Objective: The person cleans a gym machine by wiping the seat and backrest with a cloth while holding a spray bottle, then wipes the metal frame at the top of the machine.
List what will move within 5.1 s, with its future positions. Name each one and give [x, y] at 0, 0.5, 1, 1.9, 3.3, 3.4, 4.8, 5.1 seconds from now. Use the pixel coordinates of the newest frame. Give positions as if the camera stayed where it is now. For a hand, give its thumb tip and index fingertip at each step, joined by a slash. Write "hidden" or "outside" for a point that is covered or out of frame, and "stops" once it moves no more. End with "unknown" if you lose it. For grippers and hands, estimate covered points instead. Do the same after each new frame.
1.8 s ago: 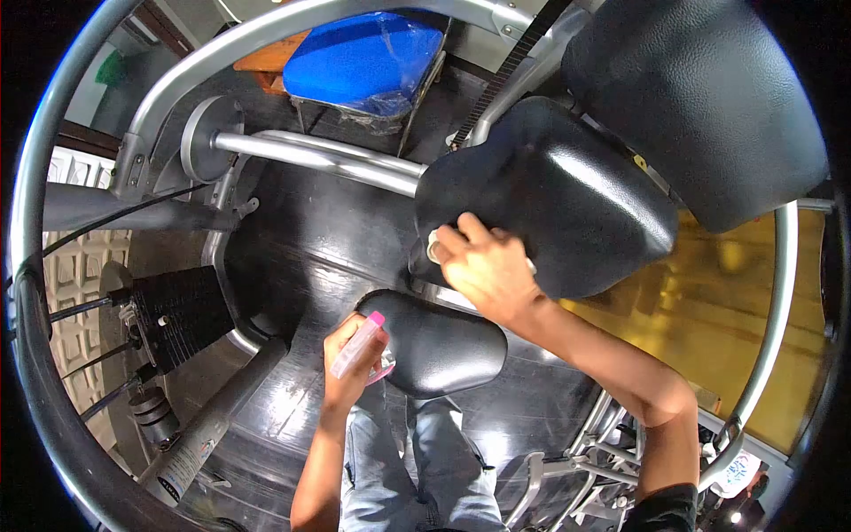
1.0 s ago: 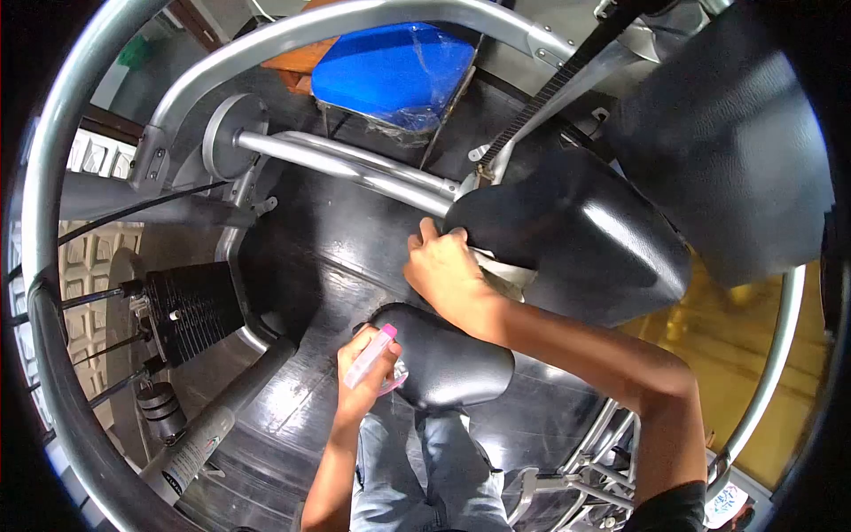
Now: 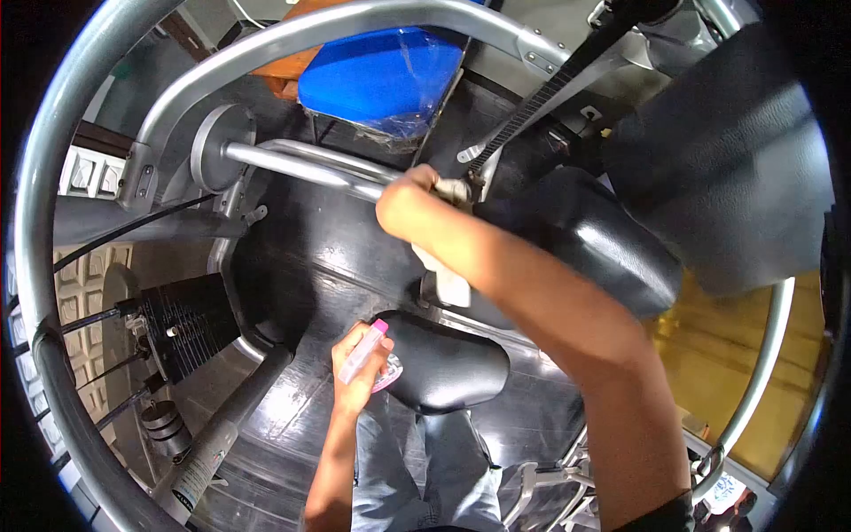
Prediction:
clear spray bottle with pink nozzle: [370, 355] [365, 387] [369, 382] [387, 370] [424, 375] [428, 375] [456, 376] [459, 373]
cream cleaning cloth: [445, 259] [440, 262] [431, 348] [451, 324] [516, 330] [501, 326] [512, 331] [535, 343]
left hand: [390, 341]/[385, 346] [388, 376]/[382, 378] [389, 365]/[386, 373] [407, 356]/[403, 360] [444, 364]/[438, 363] [449, 364]/[442, 363] [474, 366]/[472, 367] [477, 364]/[474, 365]
right hand: [426, 233]/[419, 222] [418, 278]/[414, 269] [428, 340]/[430, 323] [451, 316]/[460, 304] [512, 325]/[528, 317] [497, 326]/[511, 321] [508, 332]/[521, 328] [530, 337]/[545, 332]

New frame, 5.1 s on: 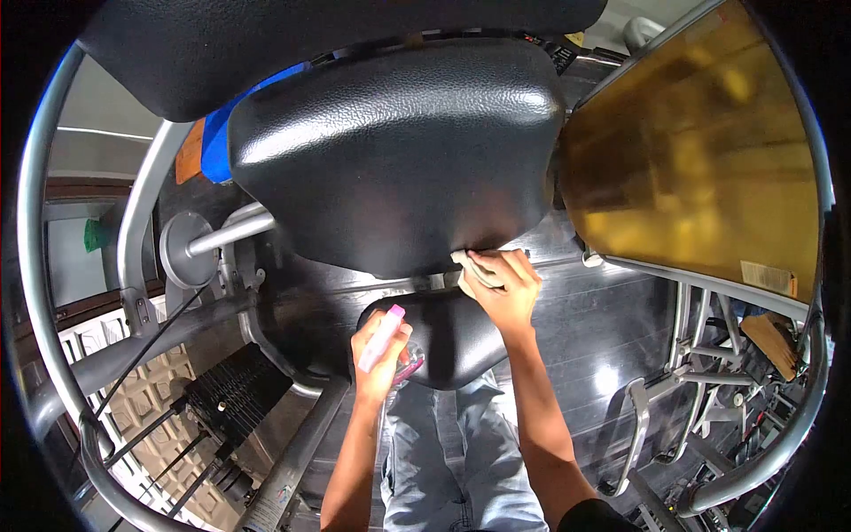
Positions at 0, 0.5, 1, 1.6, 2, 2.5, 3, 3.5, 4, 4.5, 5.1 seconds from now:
clear spray bottle with pink nozzle: [388, 344] [397, 339] [407, 329] [420, 330] [424, 324] [426, 326] [436, 320] [446, 316] [433, 321] [417, 320] [419, 328]
cream cleaning cloth: [473, 271] [469, 273] [477, 263] [498, 264] [486, 273] [490, 266] [496, 269] [498, 302] [496, 300] [468, 279] [492, 270]
left hand: [408, 327]/[405, 329] [418, 320]/[414, 323] [428, 310]/[424, 310] [440, 312]/[436, 314] [445, 303]/[442, 300] [444, 308]/[441, 309] [456, 304]/[453, 300] [467, 294]/[464, 293] [457, 304]/[449, 308] [434, 300]/[433, 302] [436, 312]/[434, 308]
right hand: [469, 266]/[476, 253] [464, 274]/[472, 266] [475, 265]/[484, 254] [519, 244]/[523, 243] [503, 247]/[499, 243] [507, 235]/[507, 237] [507, 242]/[505, 245] [520, 284]/[512, 280] [516, 285]/[521, 275] [493, 261]/[494, 263] [500, 245]/[498, 243]

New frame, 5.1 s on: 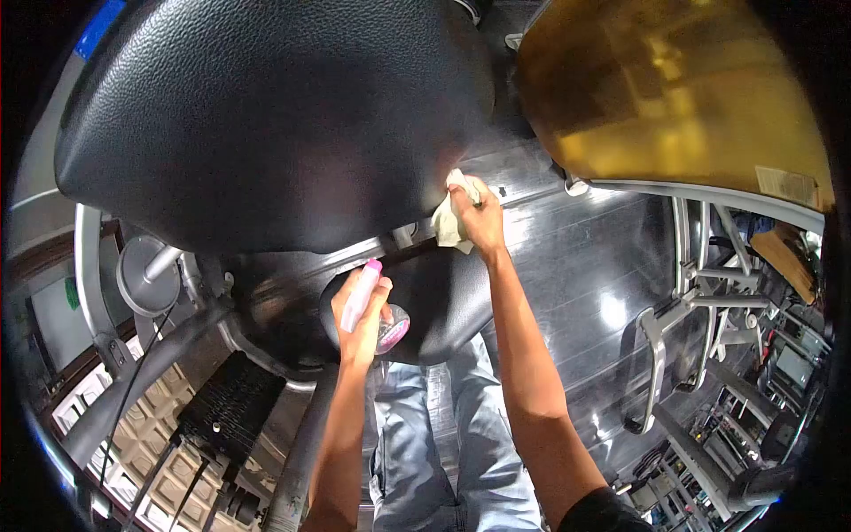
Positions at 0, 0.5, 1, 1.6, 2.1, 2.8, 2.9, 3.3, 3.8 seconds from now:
clear spray bottle with pink nozzle: [370, 305] [363, 326] [369, 334] [364, 342] [362, 348] [344, 352] [341, 351] [331, 349] [321, 345]
cream cleaning cloth: [452, 214] [412, 245] [417, 231] [415, 226] [413, 237] [395, 243] [397, 244] [403, 246] [364, 244]
left hand: [385, 280]/[383, 276] [373, 301]/[374, 303] [378, 309]/[381, 311] [378, 316]/[375, 320] [376, 323]/[372, 325] [355, 328]/[352, 330] [354, 328]/[351, 329] [343, 323]/[342, 328] [330, 319]/[330, 325]
right hand: [456, 182]/[454, 181] [426, 217]/[432, 215] [414, 224]/[419, 212] [411, 225]/[407, 208] [406, 234]/[408, 223] [392, 240]/[388, 227] [394, 239]/[391, 228] [396, 236]/[396, 223] [360, 245]/[358, 233]

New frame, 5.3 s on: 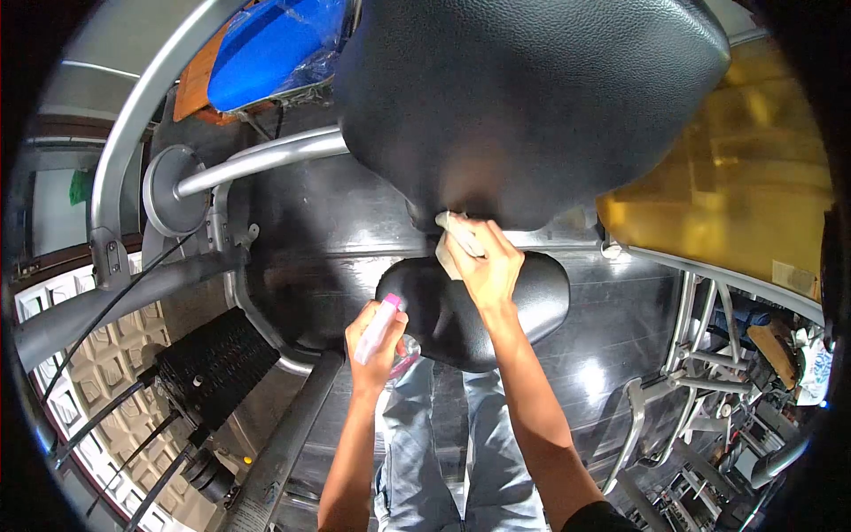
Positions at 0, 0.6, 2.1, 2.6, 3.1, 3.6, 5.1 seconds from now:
clear spray bottle with pink nozzle: [383, 335] [363, 328] [334, 330] [336, 323] [342, 327] [352, 325] [398, 322]
cream cleaning cloth: [453, 242] [433, 243] [348, 230] [372, 231] [392, 255] [411, 265] [461, 250]
left hand: [404, 313]/[402, 318] [384, 303]/[381, 307] [351, 307]/[351, 314] [355, 300]/[355, 307] [363, 304]/[360, 311] [372, 305]/[371, 310] [420, 299]/[414, 309]
right hand: [452, 231]/[460, 217] [428, 234]/[435, 214] [398, 187]/[380, 178] [403, 201]/[385, 196] [412, 226]/[396, 225] [423, 234]/[418, 232] [456, 244]/[460, 233]

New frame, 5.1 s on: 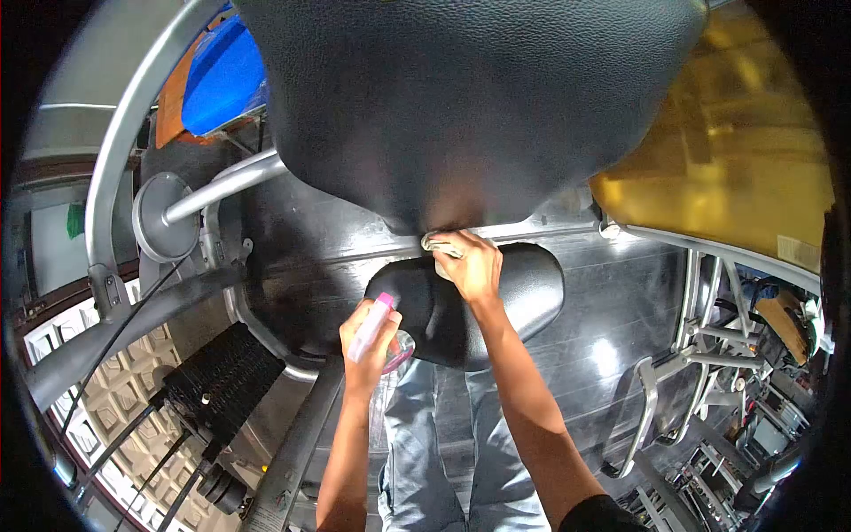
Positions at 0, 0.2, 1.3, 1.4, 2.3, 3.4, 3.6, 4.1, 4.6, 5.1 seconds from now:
clear spray bottle with pink nozzle: [378, 334] [386, 331] [410, 330] [411, 328] [427, 318] [422, 325] [407, 332] [372, 345] [347, 357] [374, 355]
cream cleaning cloth: [441, 251] [450, 250] [476, 245] [483, 249] [527, 243] [442, 254] [492, 246] [409, 266] [385, 266] [491, 299]
left hand: [398, 309]/[393, 319] [404, 310]/[400, 317] [430, 310]/[426, 310] [432, 308]/[428, 309] [447, 298]/[442, 301] [441, 302]/[435, 308] [424, 310]/[419, 315] [383, 322]/[386, 327] [362, 333]/[361, 338] [389, 329]/[391, 329]
right hand: [436, 245]/[439, 234] [443, 238]/[448, 223] [474, 242]/[477, 231] [477, 241]/[480, 230] [527, 228]/[532, 215] [475, 226]/[463, 224] [520, 218]/[509, 217] [437, 229]/[422, 236] [406, 236]/[393, 237] [500, 272]/[501, 257]

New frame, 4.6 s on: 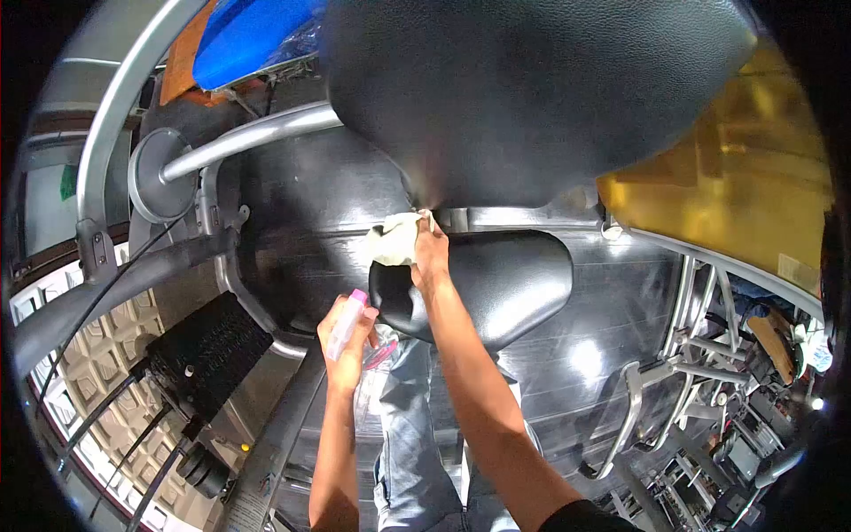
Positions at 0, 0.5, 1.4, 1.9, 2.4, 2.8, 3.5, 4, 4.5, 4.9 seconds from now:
clear spray bottle with pink nozzle: [355, 331] [384, 330] [517, 316] [502, 328] [502, 325] [504, 322] [503, 322] [499, 327] [456, 335] [457, 335]
cream cleaning cloth: [395, 239] [507, 281] [565, 288] [570, 271] [557, 272] [559, 259] [539, 245] [554, 259] [552, 263] [545, 268]
left hand: [374, 305]/[371, 311] [403, 303]/[404, 304] [533, 268]/[529, 273] [511, 285]/[507, 279] [510, 277]/[507, 284] [505, 260]/[505, 274] [502, 258]/[504, 274] [491, 267]/[492, 277] [447, 269]/[459, 291] [449, 267]/[462, 284]
right hand: [421, 210]/[406, 210] [521, 253]/[520, 240] [562, 282]/[574, 260] [563, 250]/[569, 234] [554, 270]/[552, 258] [554, 244]/[554, 232] [530, 231]/[529, 219] [549, 238]/[549, 232] [549, 254]/[546, 249] [506, 263]/[499, 254]

